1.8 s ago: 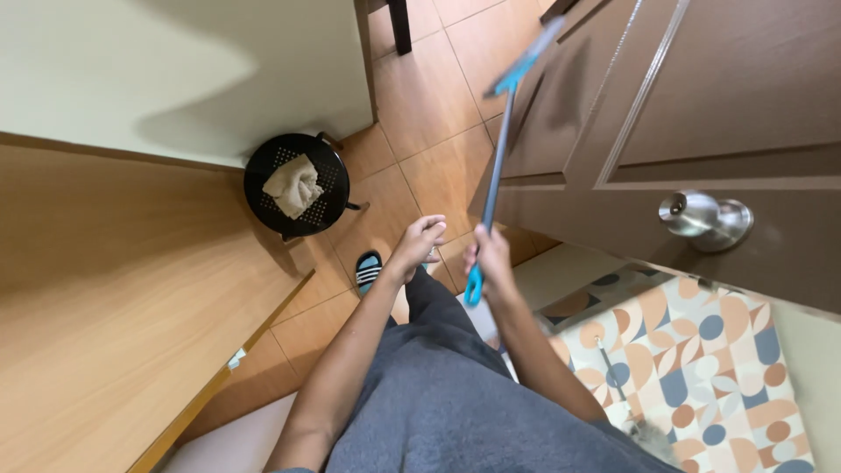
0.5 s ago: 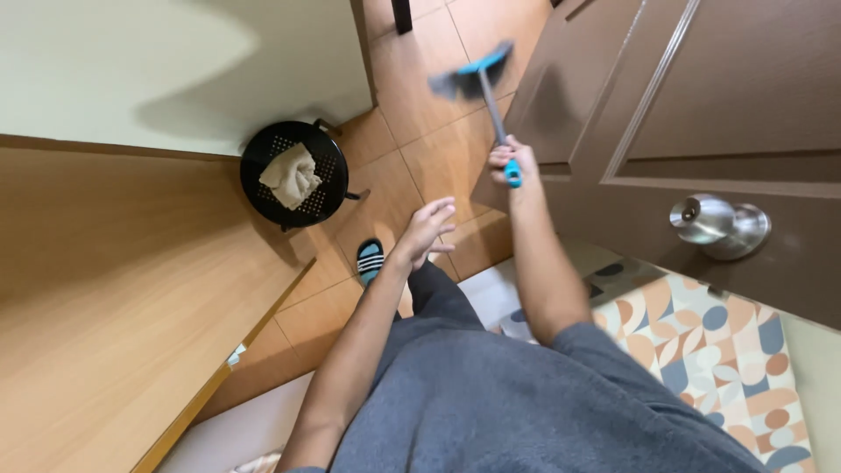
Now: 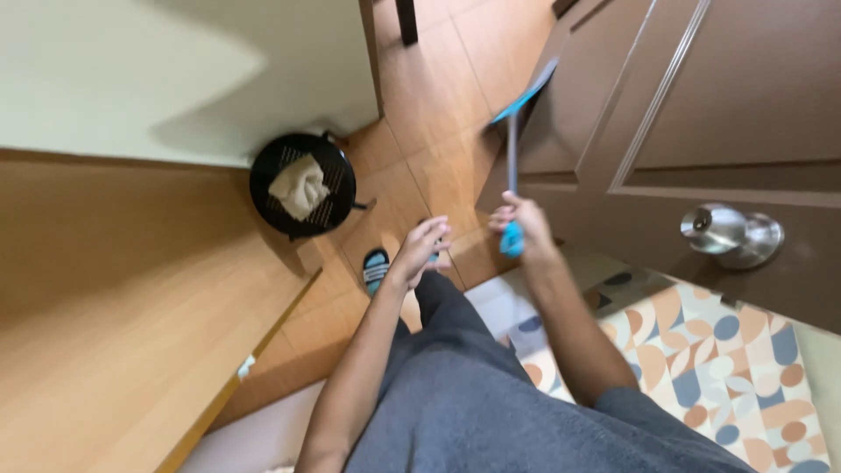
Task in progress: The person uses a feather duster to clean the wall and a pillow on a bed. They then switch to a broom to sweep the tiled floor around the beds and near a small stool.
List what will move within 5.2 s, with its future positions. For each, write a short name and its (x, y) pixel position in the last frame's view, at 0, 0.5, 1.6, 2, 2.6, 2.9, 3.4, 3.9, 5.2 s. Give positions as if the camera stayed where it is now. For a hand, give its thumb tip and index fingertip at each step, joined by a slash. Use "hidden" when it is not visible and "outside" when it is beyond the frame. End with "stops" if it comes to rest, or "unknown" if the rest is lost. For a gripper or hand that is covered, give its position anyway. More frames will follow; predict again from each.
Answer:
gray and turquoise broom: (513, 151) (476, 121) (435, 229) (467, 185) (507, 219) (519, 232) (487, 239) (520, 207) (506, 86)
left hand: (444, 224)/(447, 217) (435, 236)/(440, 229) (416, 288)/(416, 278) (434, 289)/(420, 271) (440, 290)/(429, 271) (441, 292)/(432, 274) (439, 300)/(433, 284) (437, 304)/(438, 294) (413, 196)/(418, 199)
right hand: (512, 184)/(513, 193) (461, 184)/(460, 200) (477, 267)/(486, 274) (456, 288)/(461, 261) (507, 285)/(506, 276) (498, 316)/(514, 293) (493, 275)/(501, 290) (490, 282)/(492, 284) (479, 166)/(485, 157)

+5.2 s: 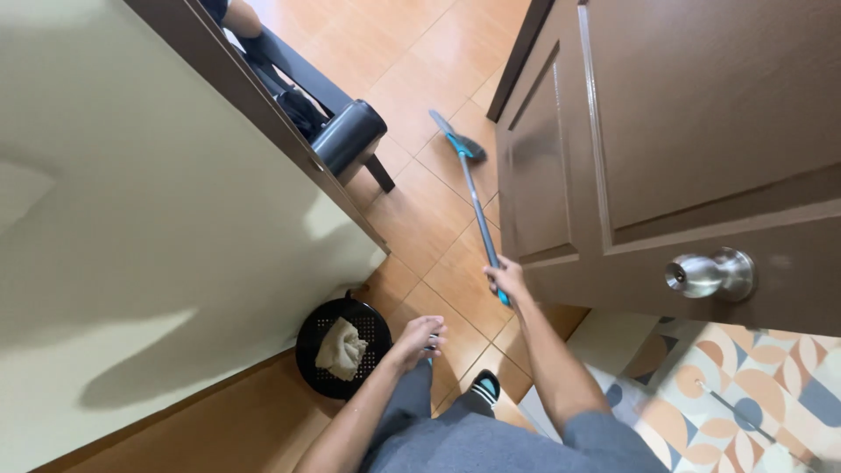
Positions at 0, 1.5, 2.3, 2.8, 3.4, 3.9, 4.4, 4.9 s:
gray and turquoise broom: (476, 201) (491, 340) (538, 371) (569, 369) (552, 402) (538, 387) (509, 321) (492, 303)
brown paneled door with silver knob: (657, 158) (657, 158) (637, 172) (618, 178) (550, 159) (494, 156) (467, 149) (444, 157)
left hand: (440, 321)/(445, 321) (519, 365)/(530, 343) (565, 375)/(553, 351) (587, 380)/(580, 362) (578, 300)/(576, 269) (518, 271)/(521, 254) (491, 263)/(467, 231) (476, 260)/(434, 217)
right hand: (484, 270)/(486, 259) (541, 351)/(528, 342) (659, 291)/(705, 262) (590, 362)/(596, 330) (617, 371)/(616, 358) (588, 331)/(593, 326) (548, 291)/(549, 285) (520, 273)/(521, 268)

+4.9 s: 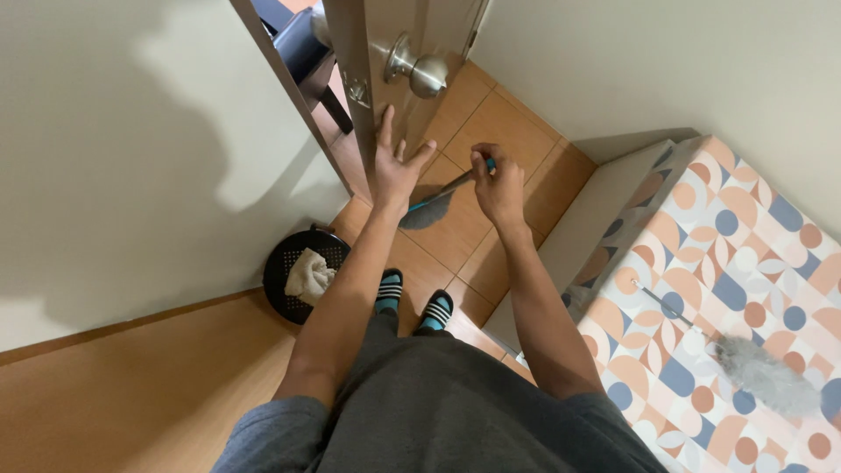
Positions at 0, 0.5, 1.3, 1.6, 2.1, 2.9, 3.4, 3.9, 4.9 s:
gray and turquoise broom: (451, 187) (441, 188) (384, 163) (388, 157) (430, 180) (566, 137) (634, 154) (531, 108) (574, 81)
brown paneled door with silver knob: (401, 72) (379, 82) (369, 79) (365, 76) (324, 49) stops
left hand: (434, 146)/(391, 106) (400, 130)/(344, 96) (345, 92)/(313, 74) (334, 85)/(301, 67) (426, 172)/(422, 153) (624, 171)/(614, 173) (616, 154)/(614, 156) (535, 98)/(537, 100) (551, 119)/(549, 124)
right hand: (475, 153)/(476, 151) (467, 156)/(469, 152) (384, 96)/(387, 94) (394, 109)/(396, 107) (427, 184)/(431, 173) (567, 179)/(560, 174) (632, 191)/(636, 197) (524, 135)/(522, 137) (617, 117)/(619, 120)

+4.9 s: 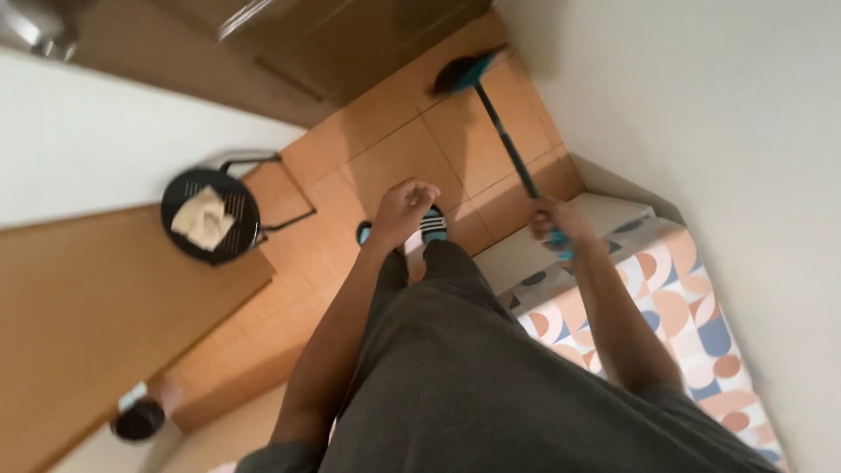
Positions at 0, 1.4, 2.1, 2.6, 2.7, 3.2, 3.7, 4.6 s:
gray and turquoise broom: (505, 138) (312, 231) (385, 292) (385, 405) (380, 381) (292, 386) (235, 414) outside
left hand: (431, 189)/(435, 190) (351, 238)/(330, 224) (405, 305)/(397, 297) (412, 410)/(405, 402) (411, 421)/(405, 413) (325, 408)/(320, 401) (265, 429)/(264, 421) outside
right hand: (532, 202)/(533, 206) (371, 208)/(370, 214) (439, 288)/(436, 285) (389, 355)/(393, 355) (377, 342)/(384, 344) (327, 352)/(324, 350) (274, 369)/(273, 363) outside

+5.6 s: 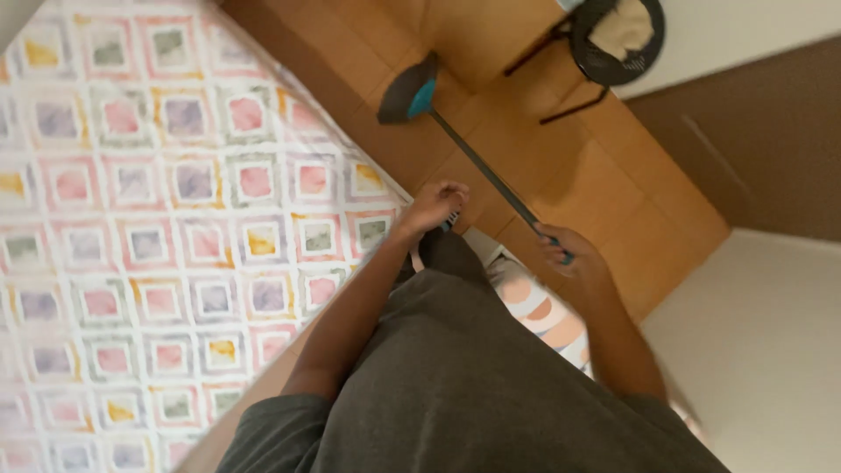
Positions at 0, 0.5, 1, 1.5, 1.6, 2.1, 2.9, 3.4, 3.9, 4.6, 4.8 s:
gray and turquoise broom: (477, 162) (576, 214) (602, 250) (633, 200) (629, 189) (602, 192) (628, 283) (668, 281) (731, 220) (672, 274) (686, 300)
left hand: (458, 194)/(464, 190) (517, 242)/(520, 240) (534, 243)/(535, 242) (522, 234)/(524, 233) (521, 232)/(524, 231) (524, 223)/(526, 224) (537, 234)/(539, 235) (598, 255)/(595, 258) (642, 184)/(632, 191) (640, 241)/(633, 246) (626, 232)/(617, 235)
right hand: (540, 222)/(546, 232) (570, 291)/(571, 289) (616, 319)/(610, 320) (622, 271)/(616, 268) (626, 259)/(623, 254) (568, 264)/(573, 265) (623, 359)/(624, 351) (645, 327)/(639, 340) (669, 246)/(662, 251) (597, 266)/(594, 265) (595, 280)/(599, 286)

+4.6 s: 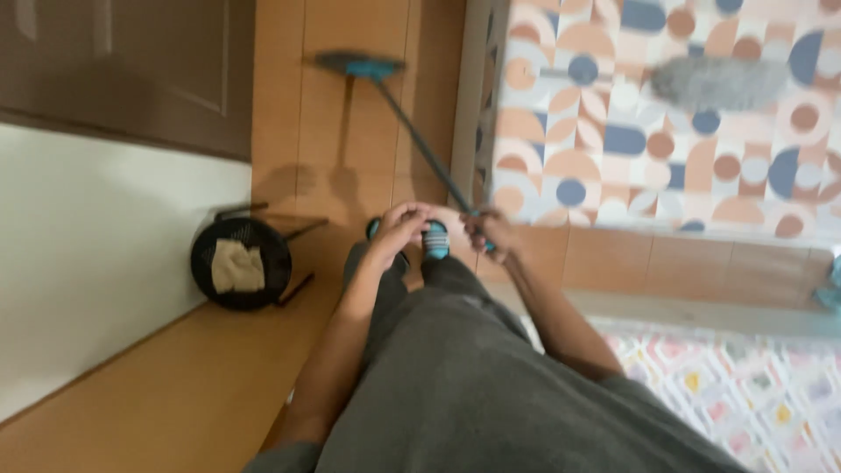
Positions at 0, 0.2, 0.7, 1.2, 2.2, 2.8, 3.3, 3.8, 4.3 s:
gray and turquoise broom: (418, 142) (444, 134) (441, 134) (427, 133) (477, 40) (433, 6) (437, 5) outside (439, 19)
left hand: (421, 215)/(426, 211) (423, 235)/(428, 232) (380, 218)/(388, 217) (352, 202)/(360, 203) (382, 110)/(389, 115) (359, 121)/(368, 124) (347, 133)/(356, 136) (357, 120)/(366, 121) (372, 91)/(380, 92)
right hand: (465, 224)/(464, 226) (492, 247)/(491, 231) (456, 220)/(457, 209) (406, 222)/(408, 226) (482, 133)/(479, 136) (483, 105)/(477, 101) (431, 80)/(433, 87) (469, 90)/(464, 88) (476, 95)/(480, 98)

